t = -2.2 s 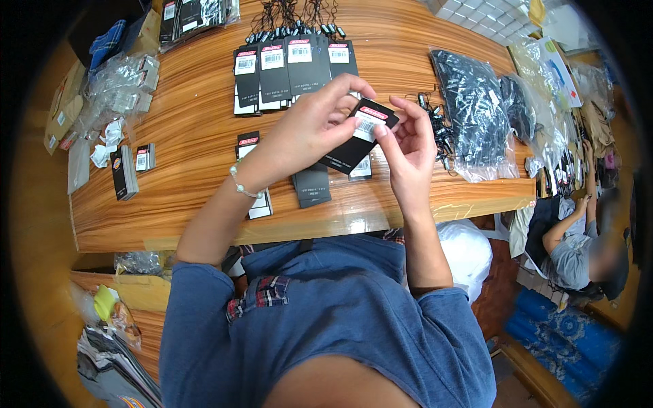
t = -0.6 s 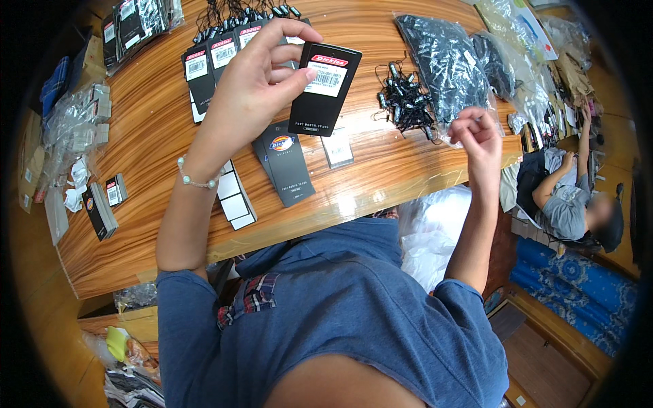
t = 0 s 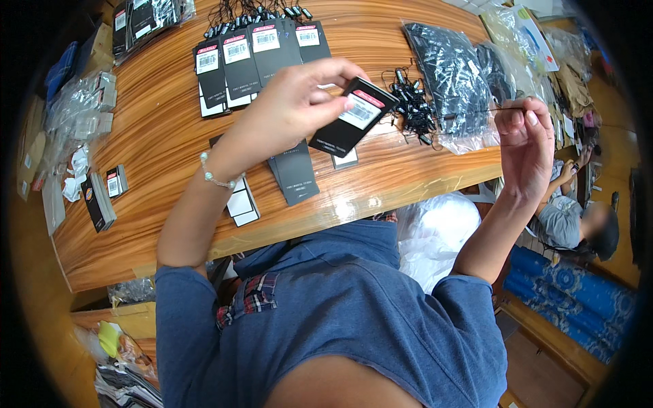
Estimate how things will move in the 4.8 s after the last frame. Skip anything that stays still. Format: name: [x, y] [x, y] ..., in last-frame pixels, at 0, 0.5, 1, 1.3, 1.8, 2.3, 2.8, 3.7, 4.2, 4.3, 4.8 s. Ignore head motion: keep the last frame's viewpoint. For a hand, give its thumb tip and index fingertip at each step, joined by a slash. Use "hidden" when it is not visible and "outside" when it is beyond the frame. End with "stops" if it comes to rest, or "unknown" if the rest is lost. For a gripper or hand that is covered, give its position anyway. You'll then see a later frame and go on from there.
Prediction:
black hang tag with barcode label: [353, 117] [380, 156] [376, 165] [340, 79] [331, 52] [330, 54] [331, 59] [327, 37] [326, 39] [322, 39] [297, 44]
black string with plastic seal: [467, 112] [420, 82] [417, 103] [379, 97] [305, 93] [306, 104] [307, 129] [319, 97] [341, 90] [352, 79] outside
narrow tag with white panels: [238, 192] [238, 192] [238, 192] [238, 192] [238, 192] [238, 192] [238, 192] [238, 192] [238, 192] [238, 192] [219, 181]
left hand: [352, 99]/[365, 83] [378, 145]/[395, 132] [379, 154]/[398, 135] [331, 68]/[349, 45] [318, 51]/[327, 17] [315, 51]/[321, 14] [319, 57]/[324, 25] [303, 56]/[331, 32] [316, 73]/[348, 65] [315, 64]/[339, 54] [222, 148]/[214, 118]
right hand: [530, 116]/[524, 101] [507, 70]/[480, 36] [533, 75]/[517, 43] [515, 73]/[507, 46] [375, 60]/[378, 48] [363, 51]/[367, 45] [356, 51]/[363, 46] [345, 39]/[347, 18] [415, 15]/[403, 15] outside unknown

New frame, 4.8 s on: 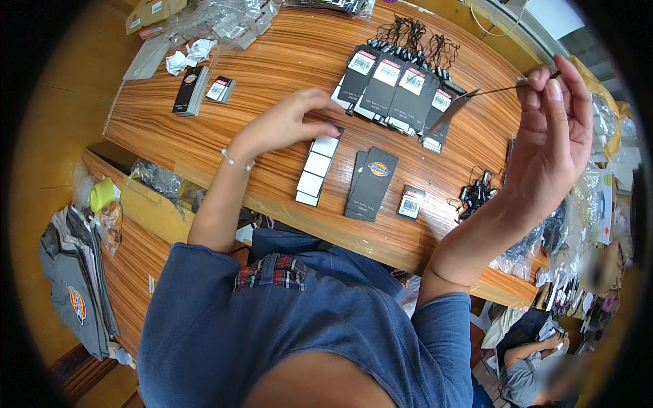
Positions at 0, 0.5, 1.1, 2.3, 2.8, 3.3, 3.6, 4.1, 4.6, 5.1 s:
black hang tag with barcode label: [451, 112] [443, 148] [457, 97] [406, 94] [425, 88] [465, 96] [461, 94] [431, 90] [442, 98] [432, 85]
black string with plastic seal: [490, 91] [481, 111] [454, 101] hidden [479, 66] [464, 69] [462, 59] [447, 35] [445, 46] [448, 54]
narrow tag with white panels: [320, 157] [338, 136] [500, 58] [425, 7] [440, 62] [449, 70] [443, 74] hidden hidden hidden
left hand: [332, 136]/[340, 110] [334, 117]/[338, 98] [461, 53]/[464, 31] [437, 63]/[450, 55] [438, 58]/[447, 51] [461, 91]/[463, 54] [451, 67]/[463, 54] [437, 40]/[450, 25] [429, 44]/[445, 39] [437, 51]/[451, 49]
right hand: [560, 91]/[557, 60] [517, 77]/[508, 56] [480, 56]/[496, 43] [472, 48]/[462, 45] [561, 80]/[553, 73] [549, 70]/[542, 58] [550, 71]/[542, 59] [477, 54]/[479, 37] [468, 57]/[477, 46] [466, 62]/[471, 52]

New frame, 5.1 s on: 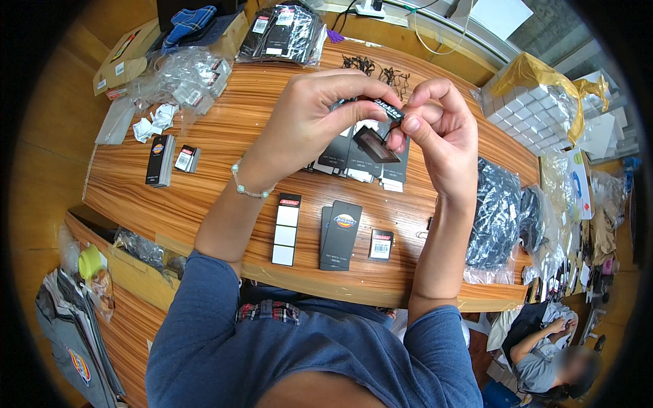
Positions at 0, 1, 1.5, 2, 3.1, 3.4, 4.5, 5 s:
black hang tag with barcode label: [375, 146] [375, 166] [406, 167] [419, 168] [398, 148] stops
black string with plastic seal: [388, 109] [382, 103] [432, 93] [453, 90] [405, 89] [400, 94] hidden hidden
narrow tag with white panels: hidden hidden [413, 190] [443, 185] [386, 175] [381, 176] hidden hidden
left hand: [377, 109]/[391, 103] [378, 110]/[390, 96] [397, 122]/[400, 110] [442, 120]/[453, 104] [422, 54]/[423, 58] [415, 60]/[416, 63] [399, 60]/[400, 39] [338, 228]/[342, 192]
right hand: [405, 115]/[411, 101] [385, 112]/[374, 108] [449, 79]/[435, 75] [464, 79]/[458, 71] [405, 122]/[406, 118] [397, 125]/[401, 123] [420, 108]/[423, 110] [391, 240]/[398, 227]

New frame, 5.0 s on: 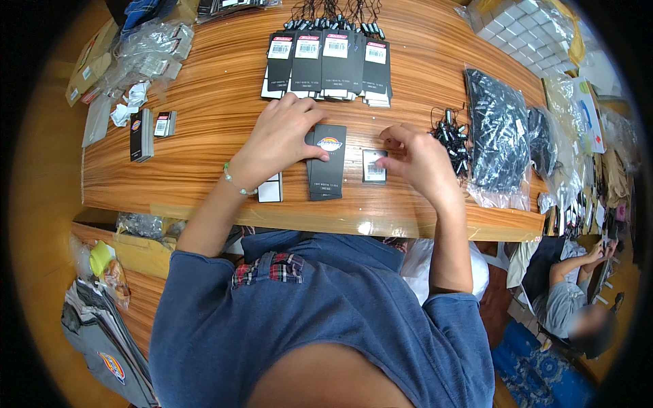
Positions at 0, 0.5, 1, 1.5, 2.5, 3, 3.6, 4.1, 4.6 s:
black logo hang tag: [328, 160] [320, 162] [331, 168] [344, 125] [395, 157] [375, 132] [373, 132] [333, 41] outside
small barcode tag: [374, 165] [376, 166] [355, 169] [348, 112] [400, 153] [383, 125] [379, 123] [340, 29] outside
black string with plastic seal: hidden hidden hidden [456, 185] [453, 143] [426, 91] [427, 61] [382, 0] [346, 6]
left hand: [324, 155]/[322, 116] [318, 153]/[312, 135] [324, 146]/[326, 137] [330, 94]/[336, 77] [410, 139]/[422, 138] [394, 106]/[400, 103] [385, 100]/[399, 104] [336, 12]/[352, 11] outside
right hand: [384, 160]/[390, 145] [378, 170]/[385, 156] [356, 173]/[367, 154] [460, 187]/[462, 184] [480, 161]/[488, 151] [537, 132]/[528, 120] [546, 66]/[558, 33] outside outside

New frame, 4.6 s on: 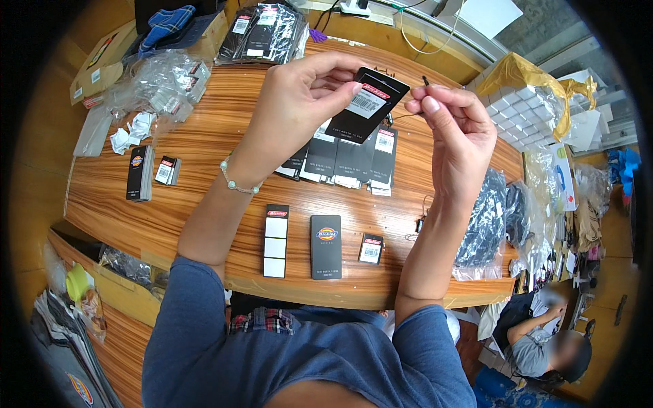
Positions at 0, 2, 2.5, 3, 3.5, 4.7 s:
black logo hang tag: [365, 106] [372, 114] [371, 114] [369, 114] [357, 118] hidden
small barcode tag: [368, 100] [375, 108] [374, 113] [374, 110] [369, 108] hidden
black string with plastic seal: [392, 118] [381, 153] [379, 158] [382, 158] [378, 152] [373, 161]
left hand: [356, 88]/[361, 66] [363, 109]/[373, 87] [363, 113]/[373, 97] [363, 111]/[373, 90] [360, 101]/[367, 81] [356, 113]/[370, 98]
right hand: [433, 97]/[431, 90] [390, 106]/[394, 97] [386, 114]/[393, 94] [387, 113]/[392, 94] [394, 104]/[398, 99] [381, 113]/[396, 96]

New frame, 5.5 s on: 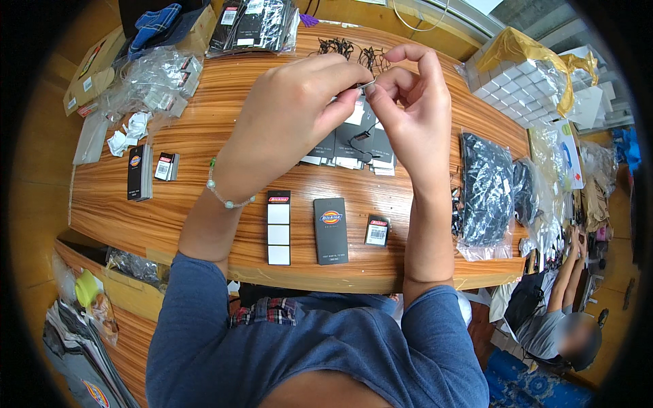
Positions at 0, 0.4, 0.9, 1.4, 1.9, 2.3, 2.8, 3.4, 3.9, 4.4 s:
black logo hang tag: [359, 89] [360, 54] [323, 41] [383, 109] [389, 148] [420, 178] [340, 192] [345, 188] [350, 186] [340, 201]
black string with plastic seal: [361, 136] [360, 127] [366, 122] [408, 103] [417, 120] [449, 127] [364, 169] [365, 166] [365, 161] [352, 152]
narrow tag with white panels: [279, 227] [279, 227] [279, 227] [279, 227] [279, 227] [276, 228] [318, 156] [335, 143] [339, 133] [309, 117]
left hand: [348, 93]/[360, 75] [344, 75]/[373, 62] [349, 97]/[378, 88] [380, 96]/[392, 78] [284, 210]/[282, 171] [275, 215]/[272, 184] [312, 127]/[299, 109] [334, 135]/[331, 110] [334, 132]/[335, 111] [328, 133]/[338, 113]
right hand: [377, 86]/[388, 58] [386, 73]/[390, 47] [388, 72]/[380, 70] [524, 82]/[518, 74] [494, 89]/[490, 51] [490, 89]/[480, 57] [355, 123]/[365, 98] [358, 118]/[371, 92] [357, 111]/[373, 83] [359, 104]/[354, 88]

